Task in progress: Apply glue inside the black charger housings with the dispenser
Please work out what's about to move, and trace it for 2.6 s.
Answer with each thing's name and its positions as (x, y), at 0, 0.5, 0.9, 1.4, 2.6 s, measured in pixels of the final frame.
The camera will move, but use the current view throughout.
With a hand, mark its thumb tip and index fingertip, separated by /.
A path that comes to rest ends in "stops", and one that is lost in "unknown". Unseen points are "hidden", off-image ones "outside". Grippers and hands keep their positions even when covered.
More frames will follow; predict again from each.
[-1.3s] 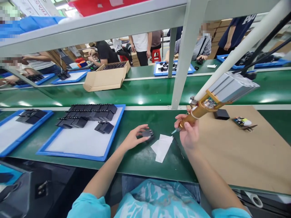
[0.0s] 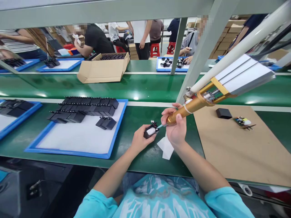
gold glue dispenser: (201, 99) (198, 99) (197, 100) (198, 102) (225, 109)
right hand: (178, 114)/(174, 107) (180, 115)/(172, 106) (175, 117)/(167, 108) (176, 118)/(167, 109) (218, 121)/(206, 111)

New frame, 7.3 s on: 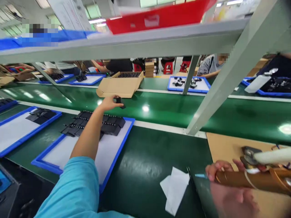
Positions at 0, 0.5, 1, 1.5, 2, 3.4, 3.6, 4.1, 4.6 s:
gold glue dispenser: (259, 180) (272, 179) (267, 174) (236, 171) (239, 174) (253, 183) (262, 183) (265, 182) (269, 183)
black charger housing: (120, 102) (150, 176) (155, 181) (159, 183) (159, 184) (152, 178) (154, 179) (156, 182) (157, 177)
left hand: (123, 107)/(120, 99) (151, 183)/(159, 162) (150, 170)/(152, 163) (162, 182)/(159, 170) (163, 185)/(159, 175) (156, 182)/(157, 164) (152, 163)/(159, 159) (160, 182)/(163, 175) (162, 182)/(167, 175)
right hand: (257, 195)/(233, 165) (245, 195)/(233, 166) (243, 189)/(230, 162) (209, 188)/(193, 163) (213, 191)/(194, 165) (228, 206)/(207, 167) (238, 203)/(216, 167) (246, 206)/(221, 168) (243, 198)/(222, 165)

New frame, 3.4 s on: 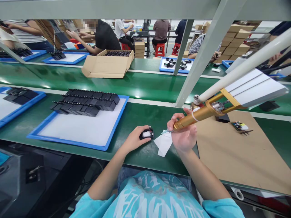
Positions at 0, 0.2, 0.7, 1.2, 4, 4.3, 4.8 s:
gold glue dispenser: (211, 109) (216, 110) (218, 109) (218, 110) (191, 122) (195, 119) (223, 105)
black charger housing: (146, 134) (148, 133) (150, 136) (150, 134) (92, 112) (90, 108) (101, 111)
left hand: (150, 139)/(150, 128) (146, 125)/(152, 124) (152, 137)/(155, 133) (154, 137)/(158, 134) (103, 115)/(101, 107) (101, 111)/(97, 102) (96, 109)/(98, 106)
right hand: (195, 125)/(185, 111) (201, 125)/(192, 112) (206, 127)/(195, 113) (205, 125)/(196, 112) (204, 119)/(201, 110) (203, 120)/(200, 110) (198, 119)/(200, 111)

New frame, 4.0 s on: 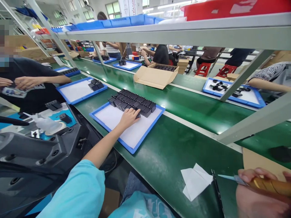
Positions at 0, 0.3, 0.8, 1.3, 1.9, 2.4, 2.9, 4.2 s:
gold glue dispenser: (271, 187) (284, 188) outside outside hidden hidden hidden outside
black charger housing: (137, 114) (137, 110) (147, 118) stops
black charger housing: hidden hidden outside outside outside outside outside (287, 199)
left hand: (139, 118)/(140, 110) (138, 113)/(138, 105) (137, 111)/(139, 109) (187, 135)/(188, 134) (184, 129)/(185, 126) (185, 130)/(185, 126) (180, 126)/(182, 125) (187, 170)/(196, 154)
right hand: outside/(284, 173) outside/(282, 170) (279, 185)/(282, 172) (278, 173)/outside (253, 205)/(258, 198) unknown

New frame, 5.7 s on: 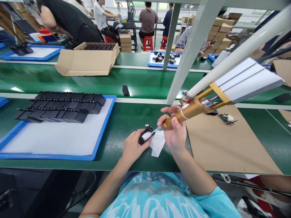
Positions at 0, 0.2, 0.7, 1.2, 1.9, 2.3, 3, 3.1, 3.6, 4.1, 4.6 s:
gold glue dispenser: (198, 105) (196, 105) (187, 107) (197, 104) (207, 104) (208, 105) (202, 113) (199, 113) (192, 117) (205, 94) (210, 106)
black charger housing: (146, 136) (145, 135) (149, 133) (139, 132) (140, 132) (143, 134) (99, 119) (91, 114) (87, 117) stops
black charger housing: (126, 90) (126, 90) (126, 90) (126, 90) (126, 90) (126, 90) (126, 90) (126, 90) (54, 77) (82, 66) (132, 118)
left hand: (149, 139)/(146, 132) (148, 138)/(145, 131) (153, 136)/(149, 127) (142, 136)/(141, 126) (144, 133)/(143, 130) (146, 134)/(146, 127) (104, 118)/(100, 112) (95, 116)/(91, 110) (76, 81)/(71, 85) (88, 74)/(80, 74) (134, 125)/(138, 117)
right hand: (173, 118)/(172, 110) (172, 117)/(171, 107) (165, 119)/(165, 113) (177, 117)/(174, 106) (185, 118)/(183, 108) (187, 118)/(184, 107) (194, 119)/(196, 108) (193, 119)/(196, 107) (202, 123)/(202, 114) (198, 116)/(196, 107) (200, 123)/(198, 111)

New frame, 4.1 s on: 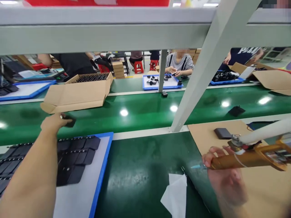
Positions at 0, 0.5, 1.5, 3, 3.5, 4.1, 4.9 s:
gold glue dispenser: (257, 158) (255, 155) (235, 148) (220, 144) (216, 145) (221, 151) (240, 134)
black charger housing: (69, 121) (141, 163) (148, 178) (152, 179) (152, 175) (157, 177) (144, 171)
left hand: (79, 112)/(70, 114) (142, 179)/(145, 163) (157, 203)/(147, 183) (158, 204)/(155, 186) (160, 200)/(155, 181) (167, 205)/(159, 182) (151, 191)/(147, 176)
right hand: (235, 169)/(222, 148) (246, 186)/(230, 158) (234, 193)/(224, 167) (210, 197)/(198, 177) (208, 208)/(192, 176) outside/(191, 190) (208, 173)/(223, 148)

